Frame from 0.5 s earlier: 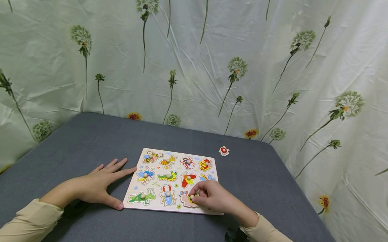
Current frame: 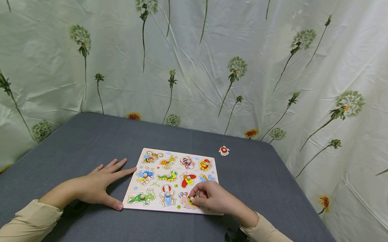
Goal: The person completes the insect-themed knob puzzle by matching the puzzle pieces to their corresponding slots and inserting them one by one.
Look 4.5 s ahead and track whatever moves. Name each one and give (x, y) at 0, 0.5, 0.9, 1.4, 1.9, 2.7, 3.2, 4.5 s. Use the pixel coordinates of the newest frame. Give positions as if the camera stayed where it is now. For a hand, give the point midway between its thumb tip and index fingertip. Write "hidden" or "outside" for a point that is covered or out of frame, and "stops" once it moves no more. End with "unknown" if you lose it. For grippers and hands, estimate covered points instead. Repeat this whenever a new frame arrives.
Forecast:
right hand: (188, 203) (189, 204) (190, 203) (207, 177) (221, 155) (223, 152) (225, 155) (228, 157)

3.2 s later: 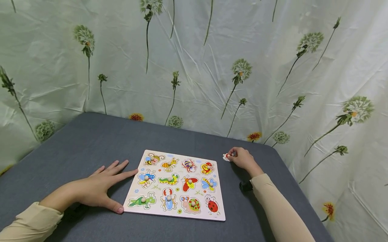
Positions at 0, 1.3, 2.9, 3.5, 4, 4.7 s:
red ladybug puzzle piece: (228, 157) (230, 159) (226, 180) (217, 195) (213, 202) hidden
right hand: (227, 158) (230, 160) (224, 180) (215, 195) (210, 203) unknown

